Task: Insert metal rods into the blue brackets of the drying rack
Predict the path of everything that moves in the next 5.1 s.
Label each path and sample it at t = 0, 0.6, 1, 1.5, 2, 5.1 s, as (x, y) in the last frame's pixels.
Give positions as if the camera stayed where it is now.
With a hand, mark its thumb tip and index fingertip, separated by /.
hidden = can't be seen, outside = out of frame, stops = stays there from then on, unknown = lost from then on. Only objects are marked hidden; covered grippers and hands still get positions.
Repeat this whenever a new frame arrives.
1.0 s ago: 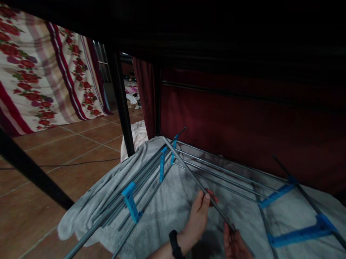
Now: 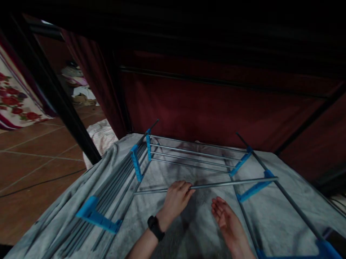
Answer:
gray metal rod: (203, 186) (180, 200) (180, 199) (184, 198) (186, 199) (193, 206)
left hand: (194, 190)/(194, 190) (179, 205)/(180, 202) (170, 201)/(170, 200) (160, 198)/(160, 196) (161, 201)/(162, 197) (161, 196)/(159, 194)
right hand: (219, 203)/(217, 199) (231, 207)/(231, 205) (234, 205)/(234, 209) (240, 205)/(240, 209) (240, 206)/(240, 209) unknown

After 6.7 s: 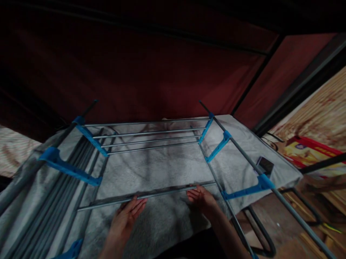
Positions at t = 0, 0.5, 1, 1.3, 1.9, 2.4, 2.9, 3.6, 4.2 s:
gray metal rod: (154, 194) (161, 197) stops
left hand: (138, 200)/(138, 198) (139, 203)/(140, 204) (100, 199)/(100, 197) (95, 199)/(94, 198) (94, 202)/(98, 199) (101, 193)/(99, 193) (183, 156)/(189, 155) (201, 155)/(204, 157) (202, 155)/(206, 158)
right hand: (196, 185)/(193, 189) (198, 182)/(194, 183) (180, 168)/(179, 168) (127, 168)/(123, 170) (108, 177)/(95, 184) (111, 179)/(99, 177) (204, 171)/(203, 169) (212, 169)/(211, 171) (211, 169)/(210, 171)

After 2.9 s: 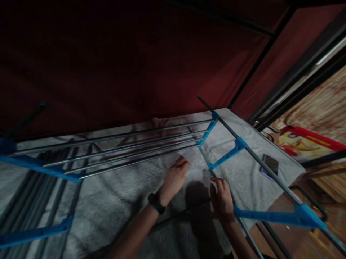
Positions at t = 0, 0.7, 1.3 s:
left hand: (184, 169)/(191, 166) (203, 161)/(207, 163) (205, 162)/(210, 164)
right hand: (211, 185)/(209, 181) (218, 179)/(217, 180) (217, 178)/(216, 180)

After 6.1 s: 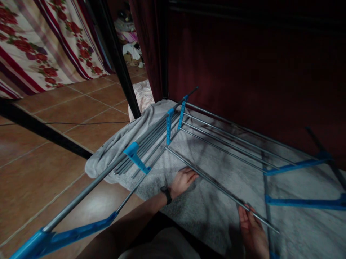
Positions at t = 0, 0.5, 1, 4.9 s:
left hand: (198, 177)/(198, 179) (194, 182)/(203, 179) (197, 181)/(201, 174) (188, 185)/(191, 182)

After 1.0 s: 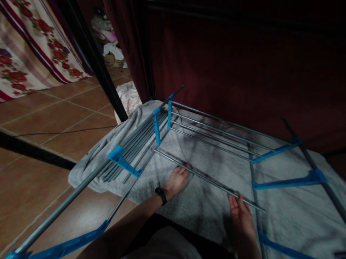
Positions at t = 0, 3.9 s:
left hand: (189, 178)/(192, 171) (181, 183)/(183, 179)

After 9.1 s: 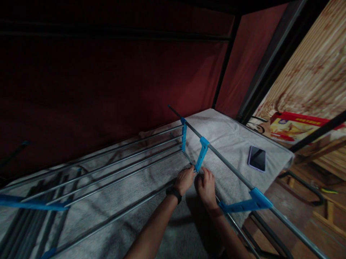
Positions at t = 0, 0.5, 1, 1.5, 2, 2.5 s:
left hand: (195, 174)/(197, 173) (193, 174)/(195, 173) (192, 174)/(193, 173) (192, 176)/(194, 172) (152, 147)/(153, 138) (152, 141)/(155, 134)
right hand: (200, 178)/(200, 170) (198, 177)/(196, 168) (196, 178)/(194, 169) (195, 179)/(194, 170) (195, 179)/(195, 174) (180, 137)/(184, 126)

